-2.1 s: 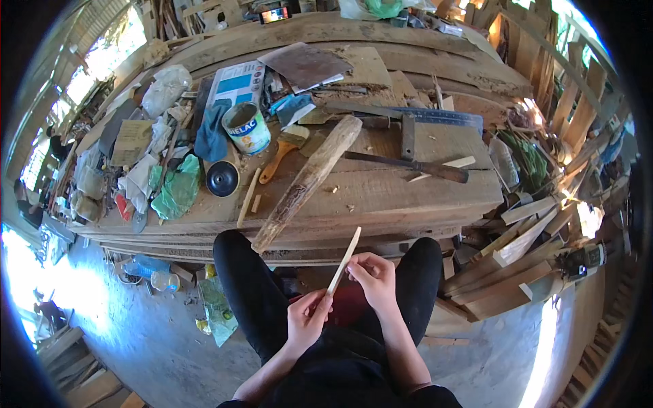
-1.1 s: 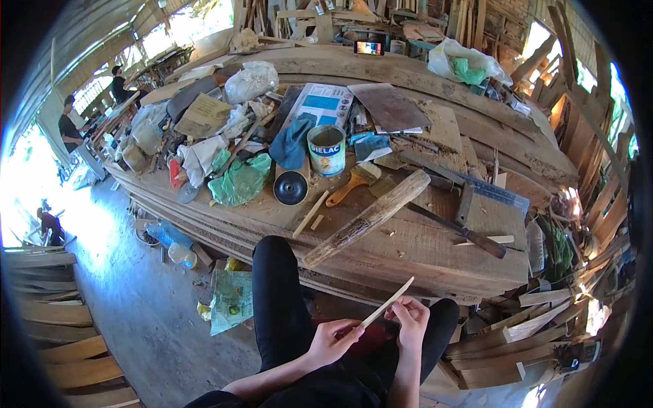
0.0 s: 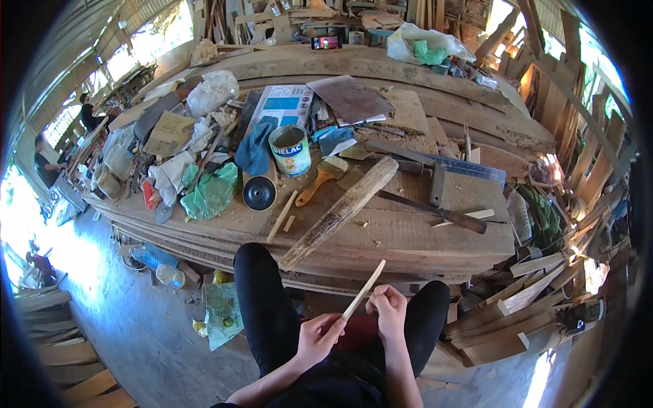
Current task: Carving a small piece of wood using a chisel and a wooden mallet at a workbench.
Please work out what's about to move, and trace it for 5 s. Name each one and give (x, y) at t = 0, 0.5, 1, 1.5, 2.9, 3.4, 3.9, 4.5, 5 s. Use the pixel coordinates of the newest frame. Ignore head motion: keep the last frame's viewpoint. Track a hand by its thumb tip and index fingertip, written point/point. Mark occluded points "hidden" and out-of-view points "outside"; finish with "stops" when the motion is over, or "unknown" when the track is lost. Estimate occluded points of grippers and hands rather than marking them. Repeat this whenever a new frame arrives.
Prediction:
flat pale tapered wood strip: (363, 291) (365, 291) (364, 291) (375, 297) (416, 230) (416, 230) (417, 232) (425, 229) (425, 229)
chisel with dark wooden handle: (437, 211) (437, 211) (437, 211) (437, 211) (444, 208) (500, 182) (484, 196) (498, 206) (488, 198)
left hand: (343, 322)/(346, 320) (344, 323)/(349, 321) (344, 323)/(350, 321) (352, 326)/(348, 318) (394, 231)/(397, 227) (395, 230)/(396, 227) (398, 228)/(399, 226) (402, 224)/(404, 221) (401, 224)/(405, 220)
right hand: (376, 292)/(375, 297) (372, 293)/(366, 290) (371, 294)/(367, 290) (396, 283)/(391, 280) (485, 215)/(483, 215) (501, 160)/(493, 164) (496, 178)/(478, 167) (493, 177)/(493, 186) (476, 177)/(476, 189)

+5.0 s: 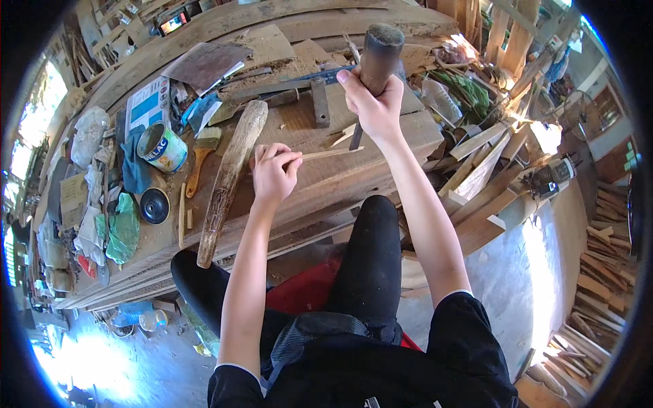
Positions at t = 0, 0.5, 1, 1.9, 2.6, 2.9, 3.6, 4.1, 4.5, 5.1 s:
flat pale tapered wood strip: (324, 154) (325, 154) (310, 158) (305, 164) stops
rough wooden club mallet: (230, 178) (230, 178) (230, 178) (232, 175) (210, 89) (280, 82) (308, 26) (355, 73) (354, 70) (354, 66)
left hand: (297, 161)/(299, 155) (299, 160)/(299, 157) (283, 151)/(280, 147) (222, 182)/(202, 180) (235, 103)/(206, 81) (313, 103)/(307, 4) (352, 48)/outside (342, 124)/(334, 39) (339, 120)/(335, 40) (344, 117)/(335, 40)
right hand: (341, 75)/(350, 88) (346, 66)/(352, 78) (346, 61)/(353, 64) (346, 63)/(355, 71) (339, 67)/(351, 76) (340, 65)/(352, 74) (346, 69)/(350, 71) (372, 64)/(378, 57) stops

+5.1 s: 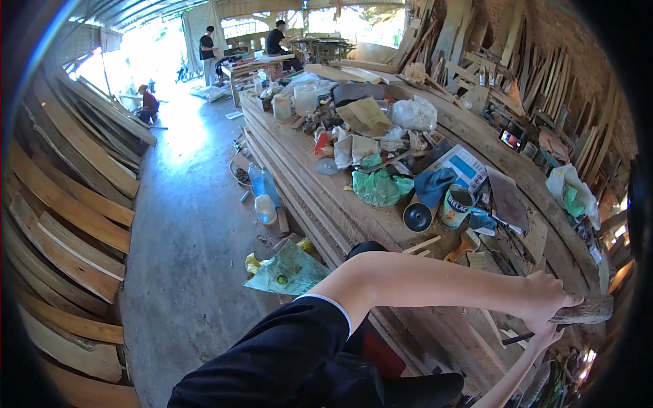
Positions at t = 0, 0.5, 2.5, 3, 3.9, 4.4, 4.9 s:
chisel with dark wooden handle: (531, 336) (531, 336) (546, 328) (545, 328) (543, 331) (543, 331) (553, 322)
rough wooden club mallet: (563, 311) (569, 310) (360, 279) (348, 280) (342, 276) stops
left hand: (546, 324)/(571, 296) (547, 322)/(577, 293) (353, 297)/(346, 276) (335, 299)/(332, 280) (338, 294)/(326, 286) (338, 294)/(331, 288) (338, 296)/(332, 289)
right hand: (554, 318)/(560, 318) (556, 319)/(562, 317) (558, 310)/(558, 310) (556, 311)/(556, 314) (555, 316)/(553, 316) (555, 315)/(553, 320) (567, 304)/(564, 309)

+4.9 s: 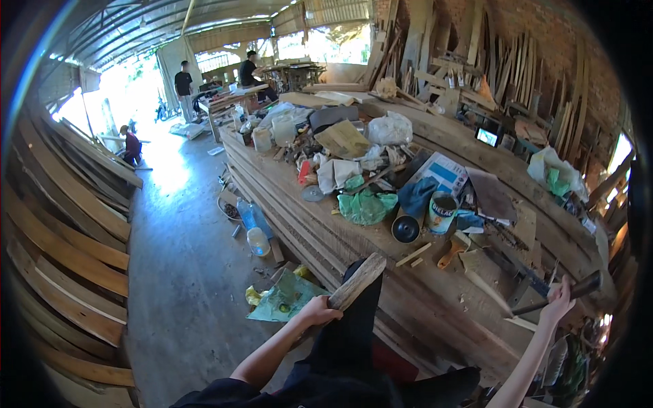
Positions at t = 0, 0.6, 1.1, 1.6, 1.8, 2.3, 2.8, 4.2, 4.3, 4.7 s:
chisel with dark wooden handle: (556, 299) (540, 310) (551, 285) (542, 287) (542, 287) (539, 288) (531, 287) (548, 311) (529, 305) (501, 300)
rough wooden club mallet: (342, 296) (344, 292) (328, 296) (322, 296) (325, 298) (350, 292) (421, 255) (430, 254) stops
left hand: (341, 315)/(334, 309) (338, 317)/(326, 310) (328, 312)/(323, 304) (322, 312)/(313, 298) (326, 313)/(318, 301) (347, 308)/(340, 296) (432, 260)/(422, 248) (480, 312)/(484, 294) (480, 312)/(483, 294) (477, 316)/(482, 293)
right hand: (566, 279)/(564, 285) (545, 284)/(546, 277) (555, 258)/(555, 275) (547, 261)/(545, 268) (546, 262)/(547, 275) (547, 262)/(548, 277) (534, 262)/(536, 276) (553, 290)/(553, 290) (525, 286)/(528, 291) (485, 298)/(502, 292)

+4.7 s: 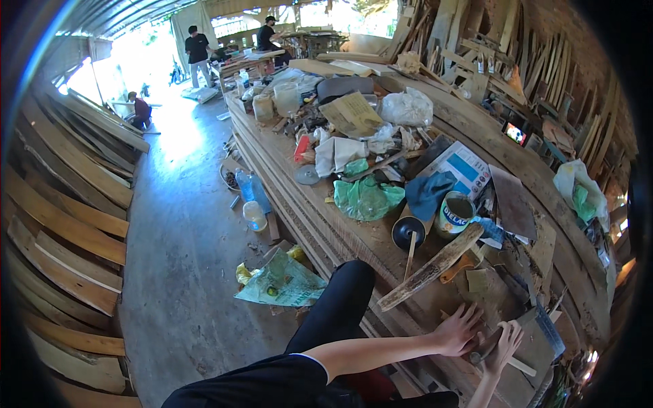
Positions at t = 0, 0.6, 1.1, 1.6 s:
left hand: (471, 346)/(481, 321) (462, 350)/(478, 317) (459, 355)/(480, 318) (462, 366)/(482, 357)
right hand: (483, 331)/(504, 327) (490, 363)/(502, 357) (491, 359)/(501, 359) (482, 367)/(487, 371)

